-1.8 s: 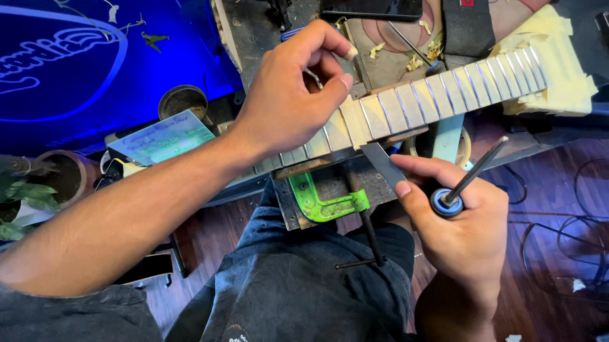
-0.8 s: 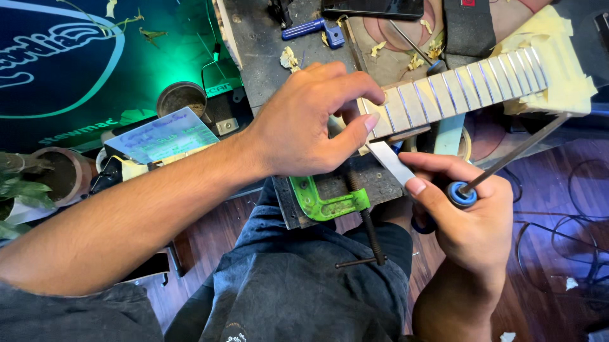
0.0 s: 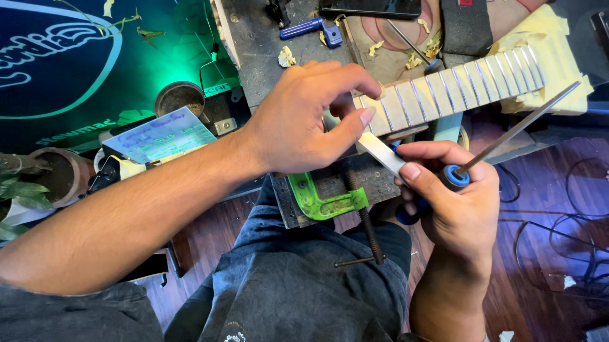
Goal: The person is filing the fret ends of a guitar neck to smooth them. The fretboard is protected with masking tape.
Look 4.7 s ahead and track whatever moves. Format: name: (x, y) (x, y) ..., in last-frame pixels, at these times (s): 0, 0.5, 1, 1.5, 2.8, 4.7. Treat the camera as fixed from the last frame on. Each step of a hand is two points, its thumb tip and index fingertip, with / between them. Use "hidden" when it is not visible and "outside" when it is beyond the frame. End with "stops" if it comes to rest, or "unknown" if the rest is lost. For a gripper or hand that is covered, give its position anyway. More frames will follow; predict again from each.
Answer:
metal file with blue and black handle: (474, 161) (482, 152) (491, 156) (538, 187) (550, 199) (537, 190)
silver utility knife blade: (383, 154) (392, 129) (406, 130) (465, 153) (501, 167) (480, 141)
left hand: (369, 114)/(376, 100) (349, 95)/(368, 80) (360, 108)/(363, 75) (305, 45)/(316, 26) (301, 59)/(321, 24) unknown
right hand: (406, 165)/(403, 152) (412, 150)/(412, 141) (423, 153)/(425, 146) (471, 174)/(474, 168) (499, 180)/(500, 177) (505, 173)/(510, 171)

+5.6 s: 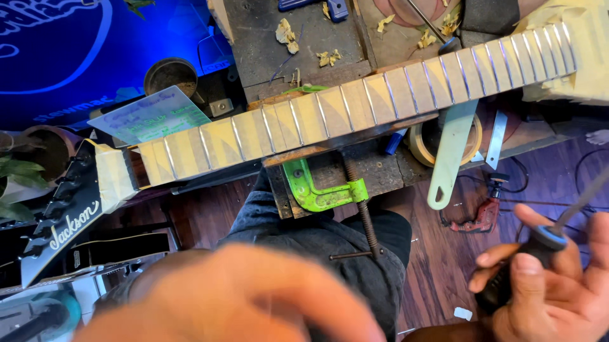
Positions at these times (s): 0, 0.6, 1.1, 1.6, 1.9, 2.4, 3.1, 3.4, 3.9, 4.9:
metal file with blue and black handle: (561, 222) (393, 190) (384, 192) (399, 191) (392, 192) (379, 137) (398, 202) (381, 141) (395, 188) (388, 182)
right hand: (509, 244)/(527, 230) (392, 245)/(416, 198) (388, 248)/(408, 206) (396, 247)/(415, 209) (399, 250)/(398, 206) (379, 205)/(385, 153) (410, 262)/(406, 213) (390, 201)/(398, 157) (410, 244)/(407, 199) (395, 253)/(399, 196)

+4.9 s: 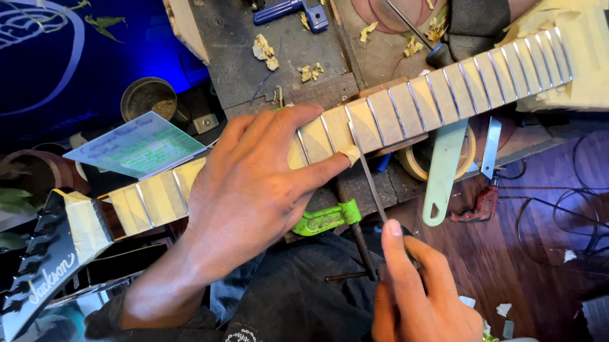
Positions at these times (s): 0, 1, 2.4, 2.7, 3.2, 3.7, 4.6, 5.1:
metal file with blue and black handle: (380, 206) (369, 182) (385, 223) (373, 177) (384, 221) (398, 197) (365, 158) (368, 155)
left hand: (307, 179)/(344, 157) (312, 174)/(346, 150) (301, 166)/(353, 158) (304, 169)/(352, 153) (300, 172)/(349, 150) (306, 172)/(345, 158) (294, 175)/(348, 151) (296, 168)/(352, 148)
right hand: (390, 280)/(391, 224) (375, 242)/(383, 199) (396, 275)/(399, 240) (383, 236)/(389, 191) (401, 276)/(400, 233) (420, 250)/(421, 206) (381, 206)/(377, 168) (386, 206)/(381, 164)

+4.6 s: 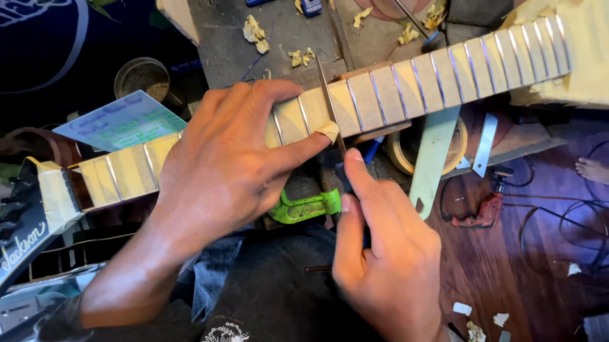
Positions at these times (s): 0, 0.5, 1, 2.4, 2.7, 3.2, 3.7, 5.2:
metal file with blue and black handle: (342, 146) (342, 142) (354, 176) (353, 179) (344, 150) (354, 194) (353, 196) (359, 167)
left hand: (271, 161)/(326, 139) (272, 154)/(328, 135) (289, 151)/(323, 131) (293, 156)/(326, 145) (296, 160)/(326, 145) (292, 154)/(328, 150) (289, 157)/(323, 149) (300, 155)/(322, 154)
right hand: (356, 197)/(352, 157) (358, 197)/(355, 152) (377, 234)/(374, 189) (375, 235)/(374, 188) (364, 201)/(364, 155) (370, 254)/(377, 206) (365, 258)/(378, 210) (371, 226)/(379, 177)

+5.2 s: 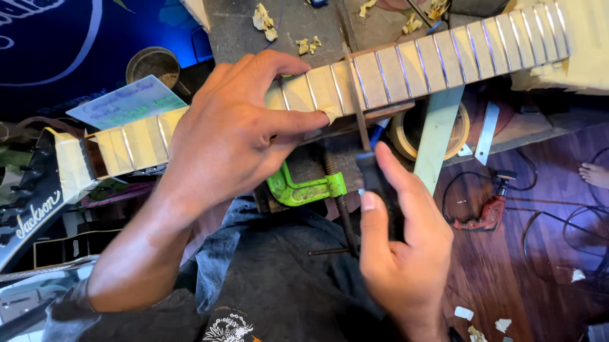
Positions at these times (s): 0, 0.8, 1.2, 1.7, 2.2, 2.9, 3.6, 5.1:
metal file with blue and black handle: (364, 139) (350, 126) (353, 114) (348, 121) (344, 104) (379, 176) (354, 168) (344, 120)
left hand: (307, 128)/(329, 127) (301, 134)/(333, 121) (306, 129)/(337, 112) (302, 128)/(331, 109) (306, 118)/(324, 108) (311, 125)/(319, 117) (285, 135)/(332, 114) (301, 124)/(326, 108)
right hand: (375, 196)/(383, 150) (360, 183)/(364, 135) (366, 167)/(369, 116) (361, 180)/(366, 131) (361, 158)/(364, 111) (391, 231)/(398, 188) (363, 218)/(369, 182) (341, 195)/(344, 135)

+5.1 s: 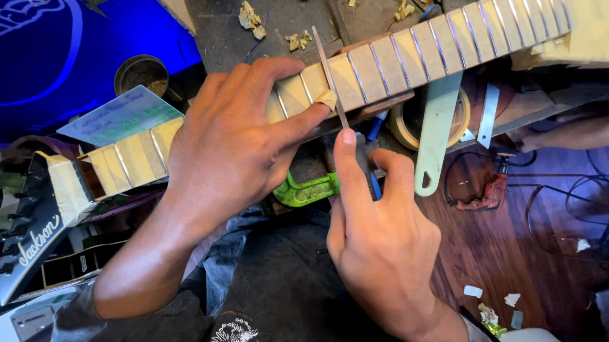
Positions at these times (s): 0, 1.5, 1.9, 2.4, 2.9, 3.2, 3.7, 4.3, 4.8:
metal file with blue and black handle: (344, 120) (412, 188) (398, 185) (387, 180) (383, 163) (381, 149) (383, 172) (362, 98) (377, 147)
left hand: (300, 129)/(325, 110) (315, 131)/(320, 79) (317, 151)/(335, 125) (305, 122)/(348, 102) (295, 122)/(349, 96) (290, 127)/(348, 104) (296, 128)/(344, 96) (306, 123)/(344, 93) (295, 125)/(343, 92)
right hand: (346, 196)/(344, 135) (416, 238)/(435, 209) (407, 237)/(423, 206) (395, 233)/(400, 201) (390, 220)/(400, 181) (387, 209)/(400, 163) (395, 228)/(402, 191) (373, 164)/(385, 111) (387, 211)/(391, 163)

